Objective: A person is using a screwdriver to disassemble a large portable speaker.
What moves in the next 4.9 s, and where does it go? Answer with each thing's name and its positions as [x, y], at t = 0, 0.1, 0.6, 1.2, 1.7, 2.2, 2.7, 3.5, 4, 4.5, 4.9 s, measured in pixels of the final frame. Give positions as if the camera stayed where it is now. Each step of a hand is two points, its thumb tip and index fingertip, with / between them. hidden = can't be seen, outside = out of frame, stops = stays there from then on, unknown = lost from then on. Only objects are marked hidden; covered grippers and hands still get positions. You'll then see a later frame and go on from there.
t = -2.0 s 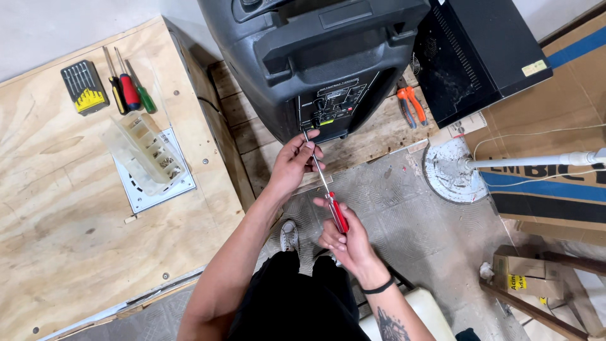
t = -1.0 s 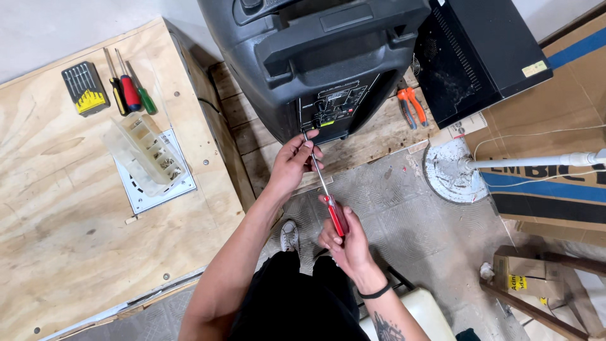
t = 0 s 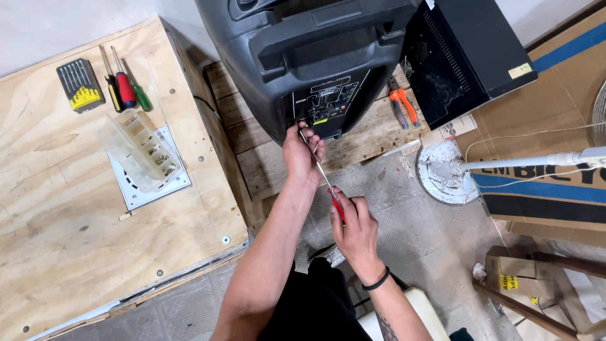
long screwdriver with red and clear handle: [328, 184] [328, 183] [333, 180] [343, 204] [303, 215] [273, 211] [293, 213] [330, 195] [314, 184] stops
left hand: [296, 124]/[304, 124] [296, 124]/[304, 124] [295, 124]/[305, 120] [291, 151]/[305, 149] [162, 175]/[160, 171] [148, 171]/[142, 163] [280, 184]/[282, 167] [316, 162]/[308, 147] [310, 156]/[301, 138] [309, 156]/[300, 136] [304, 153]/[301, 135]
right hand: [335, 206]/[335, 191] [335, 207]/[335, 192] [341, 201]/[341, 182] [355, 225]/[355, 209] [314, 236]/[315, 216] [283, 231]/[285, 212] [307, 239]/[301, 218] [340, 211]/[325, 204] [319, 202]/[310, 193] stops

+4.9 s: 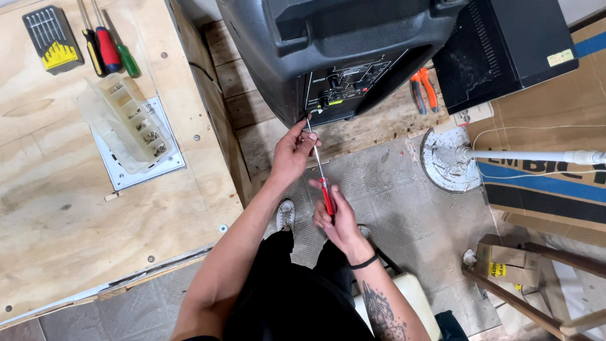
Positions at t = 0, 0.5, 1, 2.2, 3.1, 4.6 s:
right hand: [326, 190]/[316, 180] [325, 195]/[315, 185] [324, 195]/[316, 186] [323, 193]/[318, 184] [330, 193]/[313, 194] [322, 196]/[321, 184]

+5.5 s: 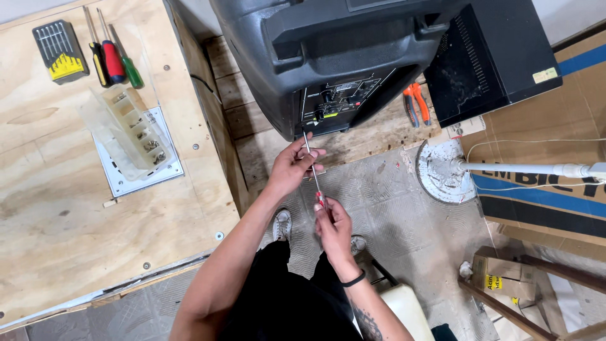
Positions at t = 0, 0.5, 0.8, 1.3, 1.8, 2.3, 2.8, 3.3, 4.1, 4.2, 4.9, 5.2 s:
long screwdriver with red and clear handle: [316, 183] [317, 183] [314, 189] [311, 188] [320, 184] [328, 194] [303, 219] [259, 207] [313, 212] [333, 210] [370, 178] [365, 170]
left hand: [314, 155]/[311, 134] [313, 154]/[311, 134] [311, 153]/[310, 133] [310, 151]/[310, 132] [305, 129]/[309, 128] [301, 143]/[309, 143] [191, 188]/[192, 183] [127, 156]/[132, 162] [305, 184]/[304, 162] [329, 180]/[330, 160] [369, 143]/[362, 125] [365, 138]/[358, 118]
right hand: [320, 206]/[315, 198] [318, 207]/[320, 199] [325, 206]/[312, 200] [318, 207]/[308, 201] [329, 209]/[332, 197] [342, 220]/[343, 206] [320, 235]/[315, 225] [282, 221]/[275, 214] [322, 240]/[321, 226] [338, 238]/[333, 221] [380, 199]/[367, 185] [373, 194]/[361, 180]

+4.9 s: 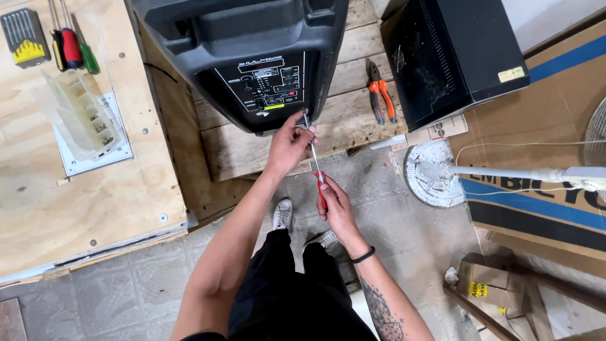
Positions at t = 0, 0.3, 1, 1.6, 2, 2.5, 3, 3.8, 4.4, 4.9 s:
left hand: [314, 130]/[310, 112] [312, 125]/[308, 106] [313, 125]/[310, 104] [311, 123]/[309, 104] [312, 124]/[312, 110] [312, 123]/[313, 113] [311, 127]/[313, 112] [311, 128]/[313, 114] [309, 127]/[311, 113] [297, 101]/[297, 96]
right hand: [324, 186]/[315, 172] [319, 181]/[310, 167] [320, 180]/[311, 167] [316, 182]/[316, 167] [316, 177]/[305, 169] [313, 176]/[307, 169] [314, 178]/[314, 169] [316, 177]/[310, 171] [315, 174]/[305, 172] [309, 176]/[318, 169]

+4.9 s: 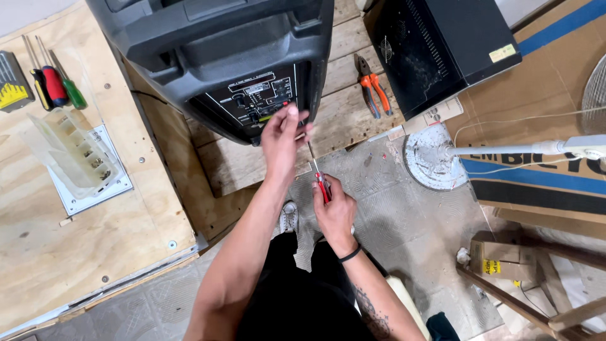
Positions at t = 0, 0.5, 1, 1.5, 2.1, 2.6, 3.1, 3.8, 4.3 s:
left hand: [298, 112]/[297, 105] [289, 131]/[291, 127] [311, 122]/[307, 112] [304, 121]/[308, 111] [306, 119]/[308, 112] [296, 105]/[307, 112] [296, 112]/[305, 117] [303, 110]/[307, 99] [305, 109]/[308, 98]
right hand: [317, 184]/[325, 176] [323, 184]/[325, 176] [325, 180]/[309, 174] [321, 184]/[311, 178] [320, 185]/[315, 178] [320, 185]/[310, 178] [325, 190]/[319, 179] [322, 184]/[314, 173] [318, 183]/[317, 168]

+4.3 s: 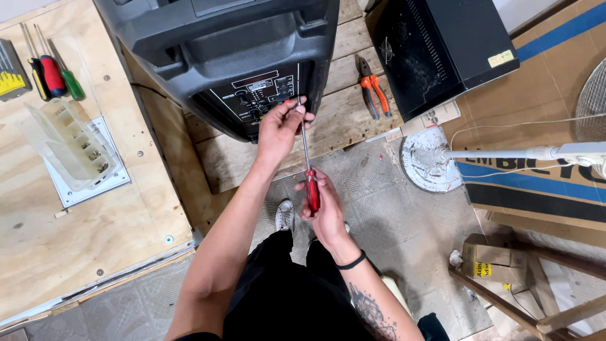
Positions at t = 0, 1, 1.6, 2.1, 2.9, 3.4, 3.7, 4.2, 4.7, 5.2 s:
long screwdriver with red and clear handle: [307, 160] [315, 167] [333, 186] [344, 189] [356, 193] [356, 194] [357, 197] [332, 202] [297, 206] [296, 202]
left hand: [302, 109]/[304, 97] [300, 95]/[300, 102] [301, 99]/[302, 106] [300, 100]/[303, 105] [294, 99]/[297, 103] [292, 98]/[291, 100] [296, 115]/[290, 106] [251, 166]/[251, 160] [86, 181]/[96, 178] [99, 179]/[99, 170]
right hand: [314, 182]/[313, 168] [315, 185]/[320, 170] [332, 202]/[336, 189] [345, 209]/[350, 196] [359, 213]/[362, 200] [360, 214]/[362, 200] [360, 217]/[363, 203] [337, 221]/[340, 207] [303, 225]/[306, 210] [301, 220]/[303, 209]

